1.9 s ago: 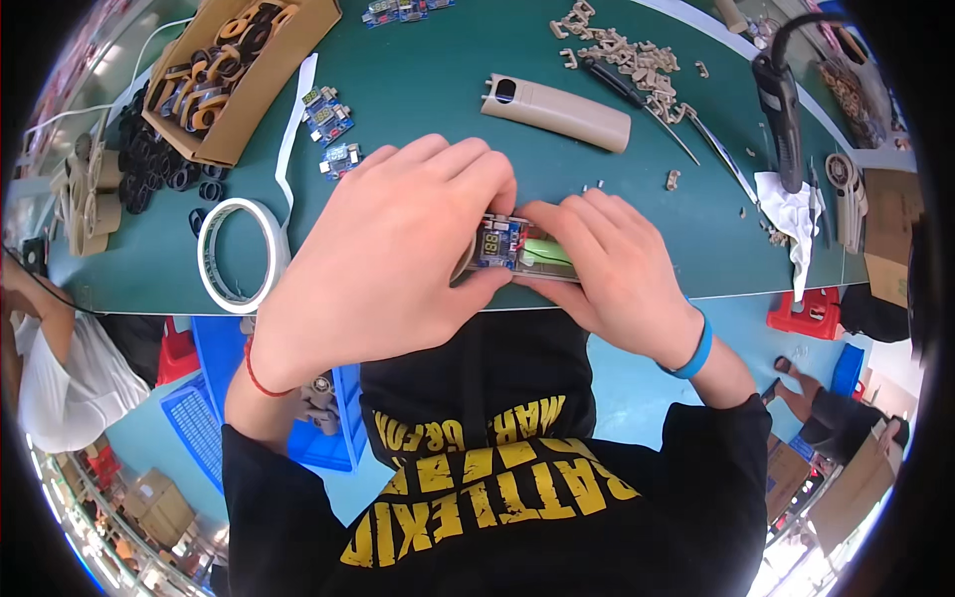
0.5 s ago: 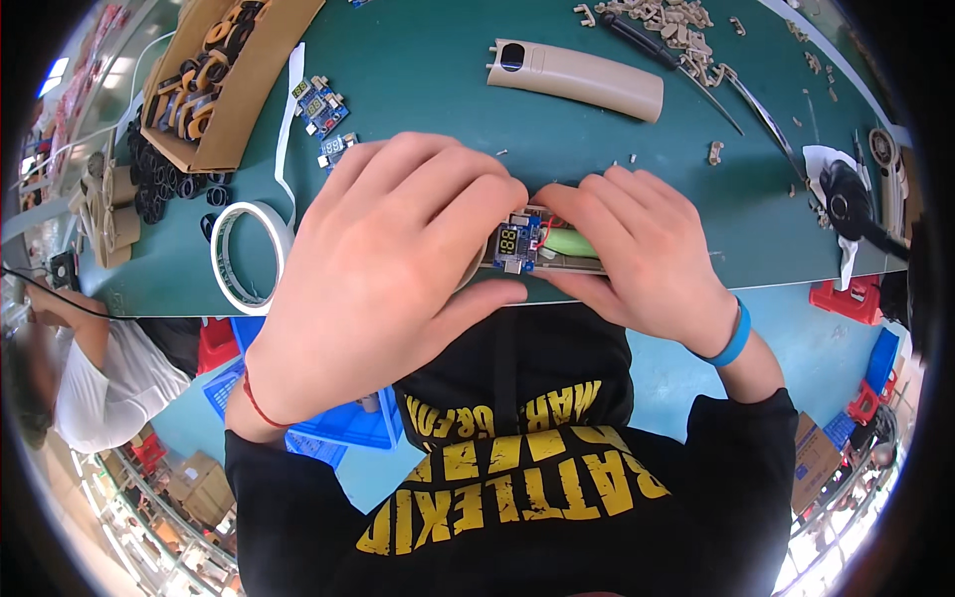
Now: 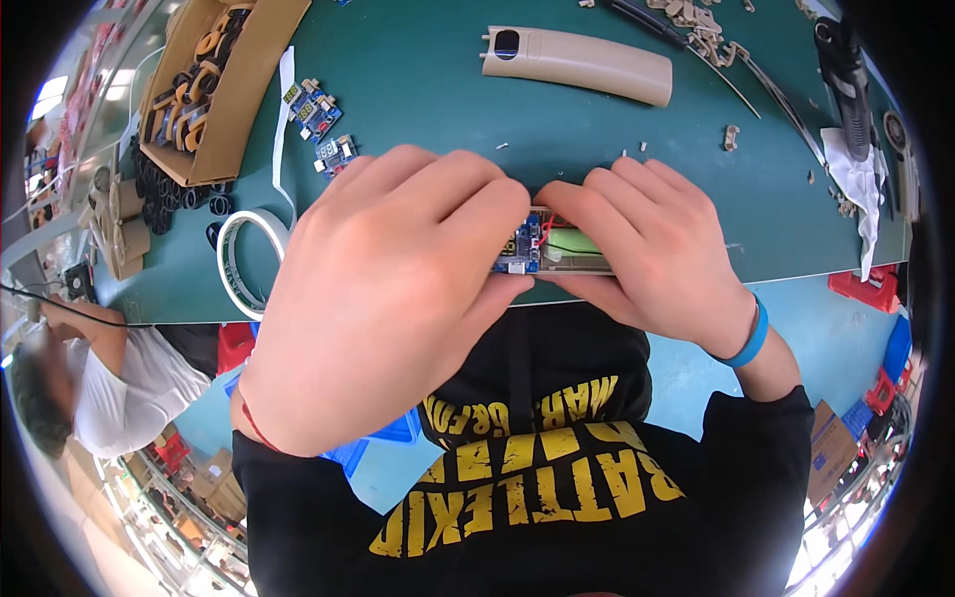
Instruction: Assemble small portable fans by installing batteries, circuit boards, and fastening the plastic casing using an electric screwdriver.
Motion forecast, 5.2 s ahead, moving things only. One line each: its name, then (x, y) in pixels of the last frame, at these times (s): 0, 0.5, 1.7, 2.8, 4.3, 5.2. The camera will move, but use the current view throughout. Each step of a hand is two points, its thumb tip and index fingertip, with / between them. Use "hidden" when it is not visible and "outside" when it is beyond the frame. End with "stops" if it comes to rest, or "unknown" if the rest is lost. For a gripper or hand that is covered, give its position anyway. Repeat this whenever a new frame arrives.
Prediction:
beige handheld fan body with green battery and circuit board: (515, 243) (542, 246) (529, 252) (533, 255) (532, 278) (514, 273)
left hand: (486, 279)/(504, 211) (504, 272)/(520, 204) (489, 276)/(511, 213) (507, 275)/(530, 212) (508, 304)/(553, 254) (496, 307)/(544, 274)
right hand: (562, 272)/(554, 199) (565, 276)/(560, 197) (568, 278)/(560, 201) (572, 287)/(565, 204) (573, 305)/(554, 268) (568, 339)/(545, 293)

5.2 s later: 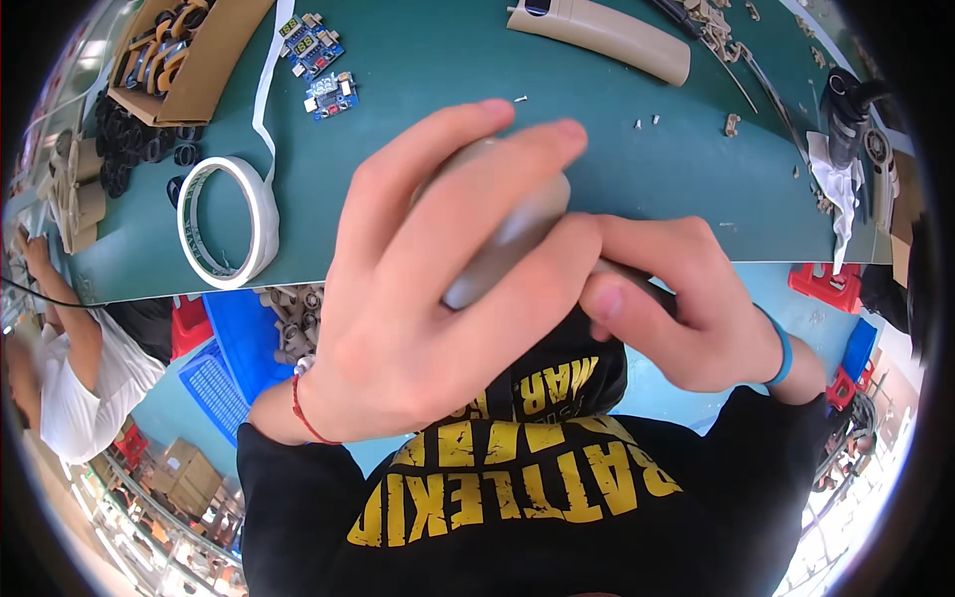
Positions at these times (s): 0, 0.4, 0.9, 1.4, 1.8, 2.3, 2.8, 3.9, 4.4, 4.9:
beige handheld fan body with green battery and circuit board: (530, 231) (538, 246) (518, 246) (510, 221) (516, 196) (478, 208) (532, 198) (554, 229) (533, 225) (554, 226)
black electric screwdriver: (843, 116) (843, 116) (843, 116) (843, 116) (843, 116) (843, 116) (827, 105) outside hidden hidden
tiny silver screw: (521, 99) (521, 99) (521, 99) (521, 99) (521, 99) (521, 99) (521, 99) (521, 99) (527, 105) (601, 169)
left hand: (501, 272)/(577, 229) (554, 312)/(458, 50) (570, 309)/(408, 59) (520, 262)/(411, 90) (517, 252)/(445, 102) (477, 244)/(400, 125) (500, 251)/(435, 100) (531, 263)/(537, 206) (546, 256)/(545, 181) (550, 193)/(570, 167)
right hand: (589, 304)/(557, 257) (621, 262)/(548, 279) (602, 261)/(517, 269) (573, 227)/(514, 265) (569, 195)/(533, 268) (628, 211)/(599, 173) (813, 129)/(829, 106) unknown

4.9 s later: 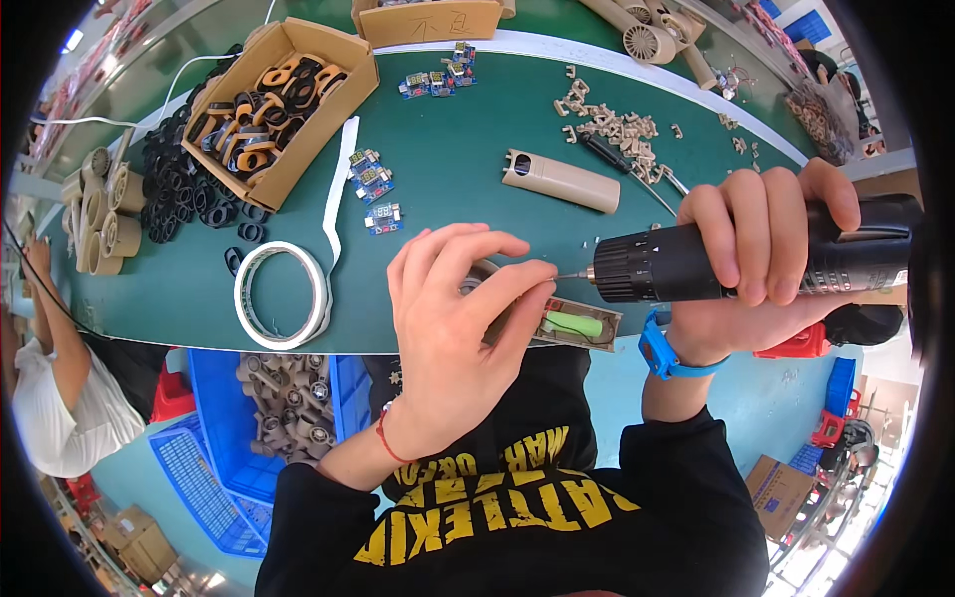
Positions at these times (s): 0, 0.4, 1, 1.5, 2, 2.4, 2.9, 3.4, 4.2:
beige handheld fan body with green battery and circuit board: (531, 313) (536, 318) (528, 313) (542, 320) (542, 316) (542, 319) (545, 313) (515, 311) (510, 309)
black electric screwdriver: (746, 254) (725, 265) (665, 305) (616, 316) (621, 318) (640, 312) (627, 308) (801, 161) (746, 153)
left hand: (528, 293)/(541, 275) (527, 301)/(539, 274) (507, 330)/(532, 284) (515, 335)/(537, 290) (512, 336)/(528, 297) (515, 332)/(531, 296) (519, 329)/(538, 289) (500, 328)/(509, 287) (503, 333)/(512, 281)
right hand: (888, 278)/(848, 234) (882, 270)/(837, 243) (772, 381)/(774, 341) (707, 374)/(698, 379) (643, 417)/(715, 378) (705, 393)/(722, 330) (689, 367)/(725, 328) (852, 127)/(758, 104) (725, 192)/(723, 164)

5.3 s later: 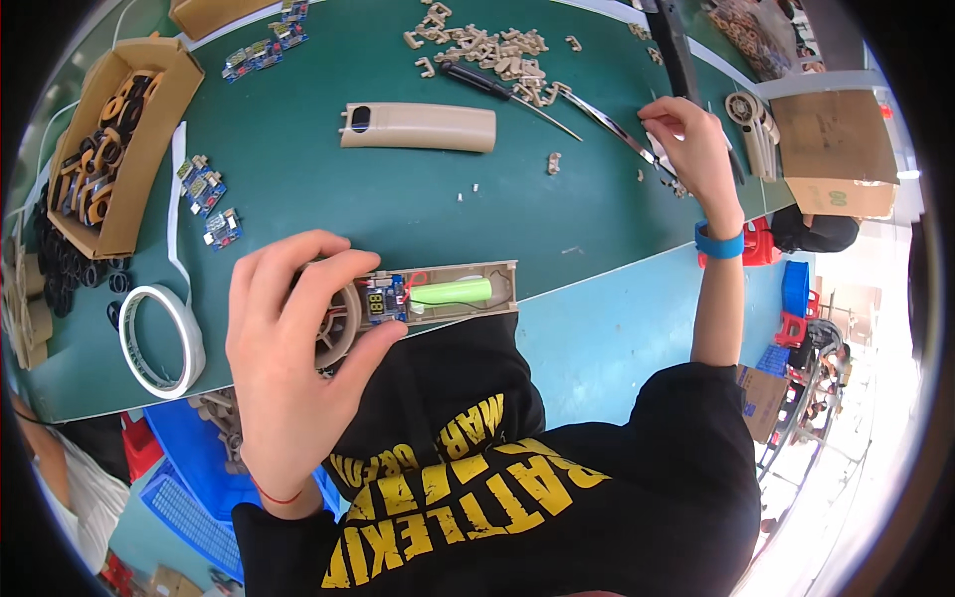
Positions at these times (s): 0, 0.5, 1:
right hand: (650, 121)/(646, 111) (674, 143)/(670, 136) (622, 159)/(611, 142)

